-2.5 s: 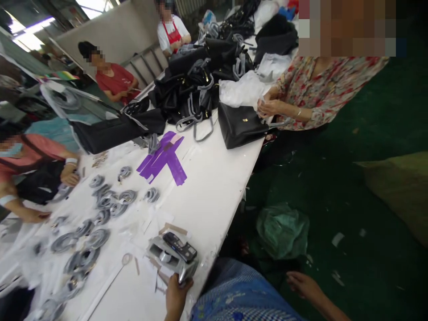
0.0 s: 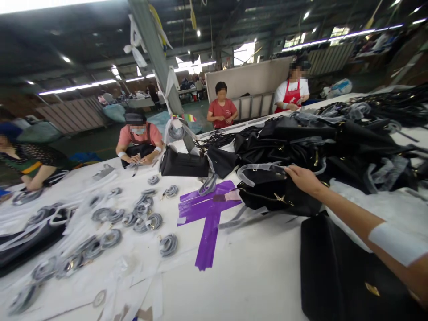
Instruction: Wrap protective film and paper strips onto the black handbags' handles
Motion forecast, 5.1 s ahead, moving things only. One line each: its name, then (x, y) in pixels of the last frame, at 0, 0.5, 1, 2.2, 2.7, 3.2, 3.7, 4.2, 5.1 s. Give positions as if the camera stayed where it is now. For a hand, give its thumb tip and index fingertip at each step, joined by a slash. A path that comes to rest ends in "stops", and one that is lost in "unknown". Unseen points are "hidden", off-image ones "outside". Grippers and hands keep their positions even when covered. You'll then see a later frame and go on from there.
black handbag with film-wrapped handles: (278, 190) outside outside outside outside outside outside (195, 304) (201, 294)
right hand: (285, 169)/(285, 176) (247, 214)/(244, 222) (244, 241)/(239, 247) unknown

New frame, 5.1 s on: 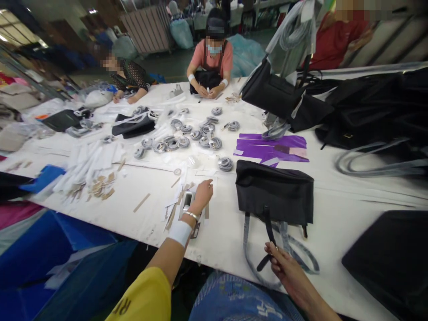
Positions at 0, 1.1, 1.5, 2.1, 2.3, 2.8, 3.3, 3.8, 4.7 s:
white protective wrapping strip: hidden (238, 231) (239, 260) (241, 257) (242, 258) (240, 262) (239, 258) stops
left hand: (212, 186)/(214, 182) (249, 233)/(240, 231) (250, 256)/(249, 257) (249, 258)/(243, 258) (249, 262)/(243, 258) (252, 257)/(250, 256) (257, 239)/(255, 242) (256, 240)/(254, 243) (256, 242)/(256, 244)
right hand: (270, 245)/(267, 246) (281, 248)/(275, 244) (273, 254)/(268, 247) (275, 245)/(269, 241) (280, 238)/(275, 235) (270, 240)/(264, 237) (268, 224)/(264, 227) (264, 231)/(263, 231) (262, 230)/(263, 232)

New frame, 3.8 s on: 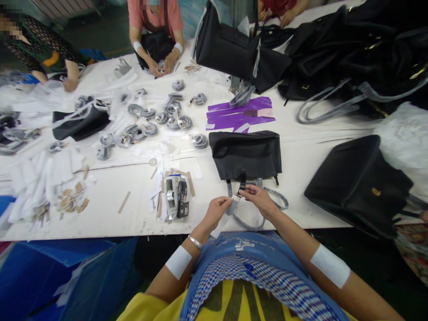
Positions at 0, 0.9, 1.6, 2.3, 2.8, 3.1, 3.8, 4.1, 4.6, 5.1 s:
white protective wrapping strip: (224, 218) (225, 217) (226, 212) (234, 192) (239, 209) (241, 206) (237, 204) (234, 195) (238, 197) (241, 188)
left hand: (235, 199)/(236, 202) (235, 201)/(238, 203) (236, 195)/(237, 199) (239, 189)/(236, 184) (244, 176)/(244, 179) (248, 177)/(245, 183) (239, 207)/(239, 214) (239, 201)/(236, 195) (242, 183)/(244, 188) (243, 174)/(243, 181)
right hand: (240, 190)/(241, 190) (239, 190)/(241, 192) (242, 181)/(241, 185) (241, 183)/(241, 187) (239, 198)/(239, 203) (242, 193)/(240, 195) (247, 175)/(244, 178) (245, 179)/(244, 181) (245, 181)/(245, 181) (246, 174)/(244, 178)

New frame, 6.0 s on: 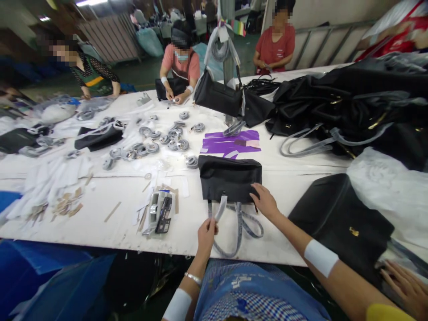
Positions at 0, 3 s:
black handbag with film-wrapped handles: (231, 180) (226, 221)
left hand: (215, 219)/(218, 225) (201, 196)/(206, 195)
right hand: (251, 194)/(249, 185) (247, 242)/(242, 230)

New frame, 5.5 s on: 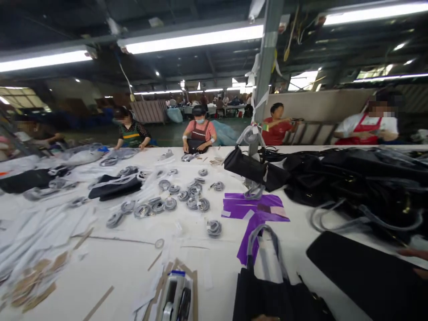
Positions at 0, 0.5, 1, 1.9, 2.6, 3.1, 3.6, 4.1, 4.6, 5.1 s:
black handbag with film-wrapped handles: (281, 299) (281, 299) (281, 299) outside outside outside outside outside outside outside
black handbag with gold clasp: (371, 276) (224, 171) (185, 189) stops

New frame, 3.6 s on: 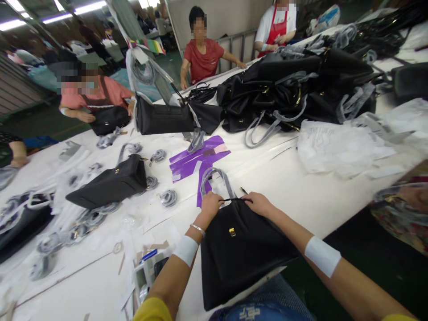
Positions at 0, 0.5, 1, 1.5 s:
right hand: (247, 202)/(241, 201) (238, 197)/(237, 194) (231, 200)/(229, 201) (234, 198)/(235, 192)

